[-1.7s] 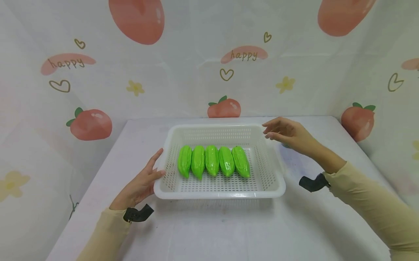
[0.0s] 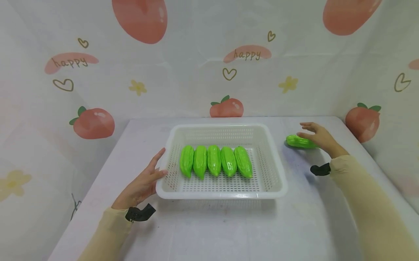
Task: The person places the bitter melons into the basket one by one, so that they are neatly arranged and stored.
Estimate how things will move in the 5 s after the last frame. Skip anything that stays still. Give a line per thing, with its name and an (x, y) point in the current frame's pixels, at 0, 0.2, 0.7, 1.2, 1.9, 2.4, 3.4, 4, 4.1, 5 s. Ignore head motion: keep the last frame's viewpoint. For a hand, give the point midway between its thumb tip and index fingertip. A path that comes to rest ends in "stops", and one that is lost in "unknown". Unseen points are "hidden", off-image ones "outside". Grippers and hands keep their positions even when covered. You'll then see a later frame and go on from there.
green bitter melon: (302, 142) (302, 142) (301, 141) (302, 142) (299, 131) (292, 126) (286, 122) (278, 125) (277, 127) (264, 141)
right hand: (298, 129) (298, 132) (299, 136) (301, 138) (301, 127) (294, 125) (288, 120) (282, 122) (280, 122) (266, 134)

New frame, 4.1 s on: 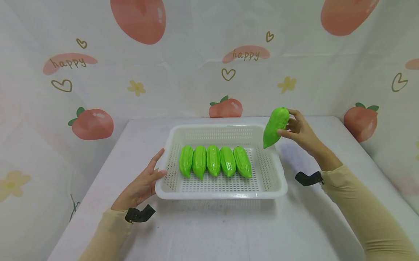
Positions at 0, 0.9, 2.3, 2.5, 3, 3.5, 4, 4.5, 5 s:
green bitter melon: (276, 127) (262, 141) (255, 152) stops
right hand: (279, 122) (265, 134) (254, 148) (253, 148) (252, 149) (252, 150) (253, 151) stops

